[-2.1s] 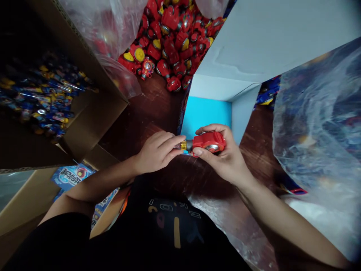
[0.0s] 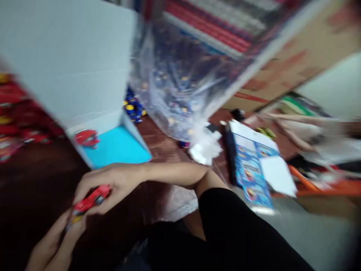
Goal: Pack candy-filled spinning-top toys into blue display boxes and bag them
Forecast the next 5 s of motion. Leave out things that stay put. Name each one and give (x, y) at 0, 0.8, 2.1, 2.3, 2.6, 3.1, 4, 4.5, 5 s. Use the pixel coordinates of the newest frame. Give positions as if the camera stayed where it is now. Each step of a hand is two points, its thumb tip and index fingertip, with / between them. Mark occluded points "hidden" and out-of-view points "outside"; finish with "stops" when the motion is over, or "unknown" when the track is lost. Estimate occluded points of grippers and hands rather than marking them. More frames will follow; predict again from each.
red spinning-top toy: (93, 199) (169, 170) (135, 169) (132, 168) (138, 140) (103, 155) (106, 154) stops
red spinning-top toy: hidden hidden hidden hidden hidden hidden hidden (67, 191) (82, 216)
candy tube with yellow cap: (73, 218) (136, 185) (114, 188) (116, 187) (120, 150) hidden hidden hidden hidden
left hand: (86, 230)/(90, 210) (140, 185)/(142, 178) (121, 186)/(119, 178) (124, 183)/(120, 171) (128, 187)/(103, 171) (134, 185)/(137, 176) outside outside outside
right hand: (93, 215)/(84, 208) (169, 183)/(159, 159) (128, 175)/(131, 164) (128, 170)/(130, 165) (137, 148)/(134, 129) (112, 156)/(100, 156) unknown

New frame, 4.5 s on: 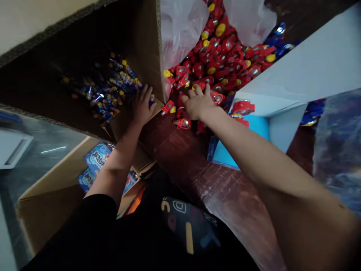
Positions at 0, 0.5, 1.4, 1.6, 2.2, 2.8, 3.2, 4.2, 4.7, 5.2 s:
red spinning-top toy: (183, 123) (190, 143) (246, 191) (247, 192) (242, 182) (275, 155) (236, 139) (241, 138) stops
red spinning-top toy: hidden hidden (202, 131) (202, 131) (202, 131) (202, 131) (202, 131) (241, 180) (247, 203) (252, 179)
candy tube with yellow cap: hidden (154, 114) (204, 156) (218, 174) (216, 170) (246, 146) hidden hidden hidden hidden
candy tube with yellow cap: hidden hidden hidden hidden hidden hidden hidden (210, 170) (224, 192) (237, 162)
left hand: (154, 106)/(151, 90) (156, 120)/(156, 113) (204, 158)/(208, 154) (219, 177)/(222, 173) (217, 173)/(219, 170) (228, 172)/(221, 135) (223, 167)/(217, 139) (203, 170)/(205, 165) (225, 196)/(227, 188) (222, 171)/(218, 136)
right hand: (181, 117)/(180, 102) (193, 149)/(190, 129) (242, 192)/(243, 175) (240, 194)/(244, 179) (246, 189)/(245, 168) (267, 166)/(282, 144) (241, 148)/(236, 132) (234, 188)/(231, 170) (235, 203)/(237, 199) (254, 182)/(247, 173)

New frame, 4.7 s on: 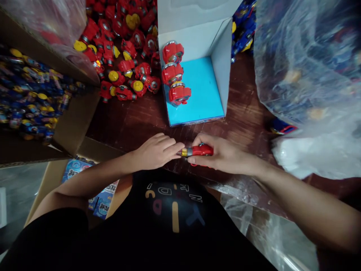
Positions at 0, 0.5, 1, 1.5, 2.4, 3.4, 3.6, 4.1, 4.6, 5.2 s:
red spinning-top toy: (201, 151) (199, 128) (174, 109) (181, 110) (181, 110) (181, 110) (181, 110) (189, 117) (186, 114) (186, 114)
red spinning-top toy: hidden hidden hidden hidden (205, 135) (222, 146) (264, 128) (236, 111) (233, 108) (233, 108)
candy tube with yellow cap: (181, 152) (182, 119) hidden hidden hidden hidden hidden hidden hidden hidden
candy tube with yellow cap: hidden hidden hidden hidden (153, 138) (200, 145) (219, 126) (220, 112) hidden hidden
left hand: (182, 156)/(183, 147) (184, 132)/(163, 101) (182, 124)/(170, 103) (100, 109)/(96, 96) (156, 147)/(165, 137) (190, 150)/(203, 152) (191, 131)/(189, 103) (190, 123)/(192, 111) (177, 82)/(159, 55) (74, 94)/(68, 93)
right hand: (187, 158)/(193, 152) (199, 131)/(193, 125) (173, 125)/(159, 110) (119, 102)/(114, 84) (177, 149)/(184, 132) (219, 135)/(211, 136) (248, 124)/(250, 118) (224, 115)/(221, 105) (196, 35)/(188, 25) (136, 103)/(132, 90)

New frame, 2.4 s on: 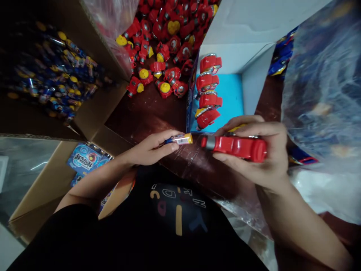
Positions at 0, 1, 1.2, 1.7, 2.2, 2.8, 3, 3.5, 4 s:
red spinning-top toy: (208, 117) (208, 117) (208, 117) (214, 126) (213, 123) stops
red spinning-top toy: (237, 148) (245, 161) (293, 153) (261, 130) (259, 125) stops
red spinning-top toy: hidden hidden hidden hidden hidden hidden (158, 94) (207, 125) (240, 153)
candy tube with yellow cap: (179, 139) (226, 156) (246, 142) (245, 128) hidden hidden hidden hidden hidden
candy tube with yellow cap: hidden hidden hidden hidden hidden hidden hidden (168, 123) (210, 143)
left hand: (181, 148)/(190, 141) (213, 159)/(229, 163) (216, 140)/(222, 113) (214, 132)/(219, 120) (214, 90)/(200, 61) (103, 81)/(97, 80) (107, 83)/(102, 81) (176, 129)/(179, 127) (205, 145)/(212, 135)
right hand: (206, 155)/(223, 140) (249, 150)/(234, 149) (281, 145)/(281, 140) (249, 131)/(248, 121) (252, 50)/(237, 38) (159, 101)/(157, 89) (155, 101)/(151, 84) (192, 127)/(183, 116) (240, 140)/(225, 139)

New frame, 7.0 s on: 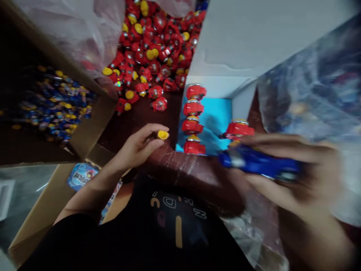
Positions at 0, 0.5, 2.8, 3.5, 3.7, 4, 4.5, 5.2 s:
blue spinning-top toy: (262, 164) (230, 152) (207, 96) stops
blue spinning-top toy: hidden hidden hidden (334, 178) (342, 180) (314, 174) (348, 169) hidden
candy tube with yellow cap: (160, 135) (199, 145) hidden hidden hidden hidden hidden hidden
candy tube with yellow cap: hidden hidden (95, 98) (233, 155) (244, 159) (226, 159) (232, 156) (247, 122)
left hand: (159, 139)/(162, 129) (203, 153)/(209, 143) (105, 103)/(100, 102) (246, 165)/(248, 154) (250, 167)/(247, 150) (243, 168)/(228, 159) (239, 167)/(228, 151) (247, 140)/(259, 112)
right hand: (224, 169)/(237, 147) (216, 161)/(228, 146) unknown

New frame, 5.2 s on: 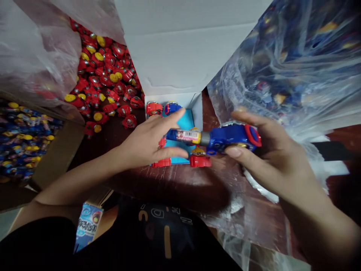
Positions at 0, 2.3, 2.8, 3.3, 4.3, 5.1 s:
blue spinning-top toy: (232, 138) (167, 107) stops
blue spinning-top toy: hidden hidden (164, 146) (153, 160) (166, 120) (160, 124)
candy tube with yellow cap: hidden hidden (107, 146) (125, 164) hidden hidden

